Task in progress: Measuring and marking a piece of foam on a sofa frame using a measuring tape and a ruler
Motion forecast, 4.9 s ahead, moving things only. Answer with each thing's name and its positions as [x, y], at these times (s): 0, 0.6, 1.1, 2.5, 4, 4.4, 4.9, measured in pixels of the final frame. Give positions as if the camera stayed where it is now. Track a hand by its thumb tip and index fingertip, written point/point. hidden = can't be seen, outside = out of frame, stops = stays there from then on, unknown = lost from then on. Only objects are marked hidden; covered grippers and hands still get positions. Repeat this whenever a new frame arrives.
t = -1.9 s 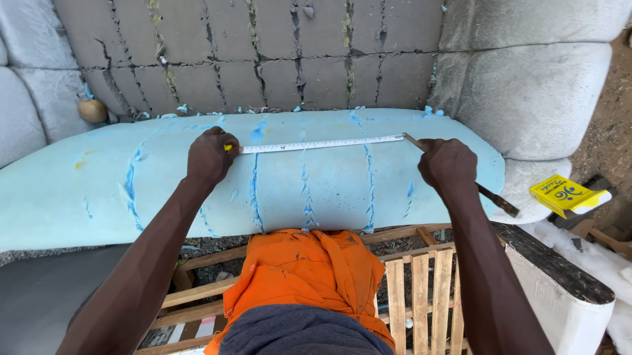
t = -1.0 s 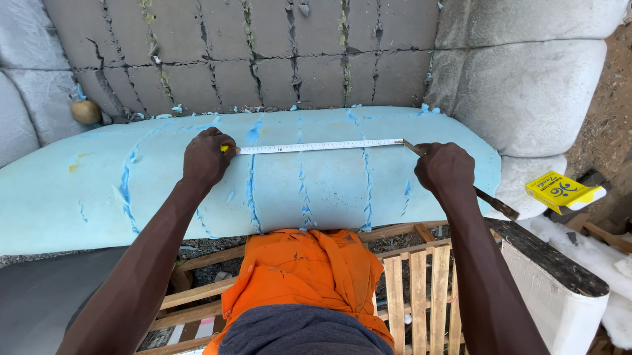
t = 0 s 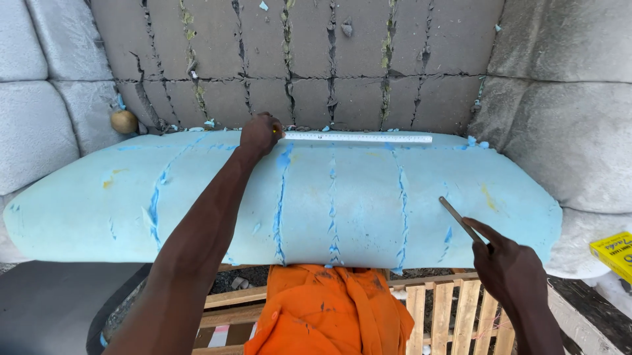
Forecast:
yellow tape measure with white tape: [351, 137] [350, 143] [347, 141] [338, 132] [342, 133] [342, 126] [343, 126]
long thin metal blade (ruler): [482, 243] [490, 225] [502, 174] [485, 132] [475, 125] [476, 126] [487, 138]
right hand: [485, 245]/[469, 219] [495, 227]/[482, 204] [501, 174]/[491, 156] [445, 121]/[454, 126] [437, 121]/[443, 127] [440, 117]/[445, 128] [449, 125]/[454, 131]

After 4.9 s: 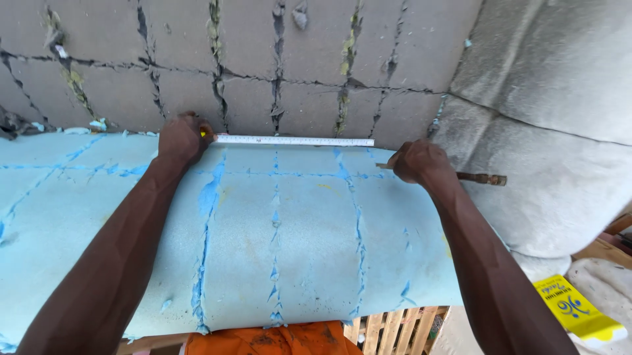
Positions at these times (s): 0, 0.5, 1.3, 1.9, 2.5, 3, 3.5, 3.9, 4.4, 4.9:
yellow tape measure with white tape: [286, 140] [298, 173] [293, 230] [278, 308] [288, 319] [288, 322] [283, 311] stops
long thin metal blade (ruler): [441, 174] [470, 231] outside outside outside outside outside [373, 317] [367, 298] [374, 303]
left hand: [211, 133]/[212, 135] [205, 171]/[207, 170] [182, 243]/[179, 235] [159, 351]/[155, 346] [188, 351]/[181, 342] [191, 346]/[185, 340] [188, 335]/[183, 337] [187, 341]/[182, 342] [189, 345]/[184, 348] [189, 345]/[184, 348]
right hand: [405, 155]/[408, 159] [425, 211]/[425, 209] [427, 345]/[421, 319] [401, 348]/[405, 321] outside outside outside/[365, 350] [369, 327]/[379, 311] [358, 312]/[370, 295] [367, 316]/[378, 300]

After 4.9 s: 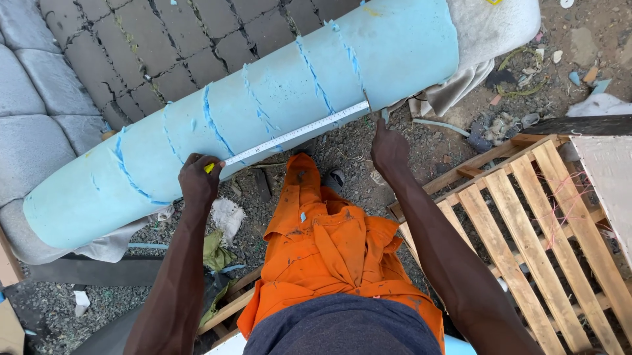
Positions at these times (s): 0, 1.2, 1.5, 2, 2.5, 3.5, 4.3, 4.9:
yellow tape measure with white tape: [286, 137] [288, 135] [288, 136] [293, 138] [298, 135] [202, 240] [204, 250] [224, 247]
long thin metal blade (ruler): [379, 123] [387, 165] [394, 158] [424, 185] [396, 186] [196, 266] [119, 223] [166, 239]
left hand: [222, 159]/[219, 162] [224, 158]/[222, 161] [224, 157]/[221, 160] [226, 160]/[222, 160] [228, 159]/[227, 157] [183, 290]/[193, 288] [179, 290]/[185, 297] [199, 280]/[205, 286]
right hand: [380, 139]/[382, 120] [380, 134]/[368, 133] [383, 128]/[373, 124] [410, 144]/[396, 141] [380, 157]/[370, 156] [177, 256]/[188, 254] [156, 243]/[134, 225] [169, 251]/[174, 241]

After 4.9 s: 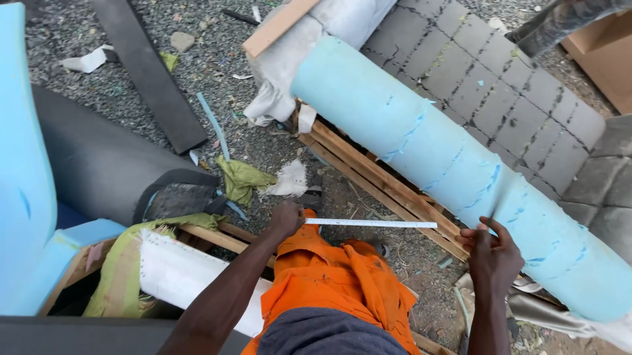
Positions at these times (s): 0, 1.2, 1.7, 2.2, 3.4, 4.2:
yellow tape measure with white tape: [365, 223] [358, 224] [378, 228] [389, 224] [344, 145] [352, 141]
long thin metal blade (ruler): [491, 217] [531, 241] [501, 249] [507, 232] [466, 120] [584, 30]
left hand: [307, 213]/[303, 221] [306, 214]/[300, 218] [330, 210]/[322, 212] [351, 204]/[344, 206] [287, 124]/[282, 125] [302, 113]/[297, 113]
right hand: [481, 224]/[477, 220] [491, 245]/[493, 240] [486, 274]/[489, 263] [492, 247]/[487, 237] [471, 113]/[461, 113] [551, 47]/[547, 49]

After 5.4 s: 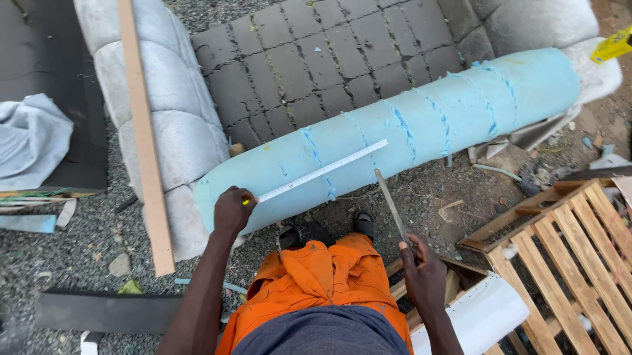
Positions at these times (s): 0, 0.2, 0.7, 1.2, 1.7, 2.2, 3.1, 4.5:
yellow tape measure with white tape: [316, 174] [313, 173] [281, 204] [263, 205] [249, 201] [248, 199] [296, 176] [294, 172]
long thin metal blade (ruler): [400, 227] [392, 222] [406, 195] [387, 198] [351, 225] [346, 229] [349, 235] [301, 202]
left hand: [258, 198]/[254, 200] [253, 201]/[250, 204] [224, 235]/[220, 237] [207, 242]/[204, 245] [186, 228]/[184, 234] [185, 222]/[181, 227] [234, 197]/[231, 202] [234, 195]/[231, 197]
right hand: [403, 244]/[405, 235] [401, 243]/[399, 232] [401, 200]/[394, 210] [379, 194]/[376, 201] [344, 223]/[340, 215] [336, 224]/[334, 222] [342, 231]/[339, 229] [306, 217]/[300, 196]

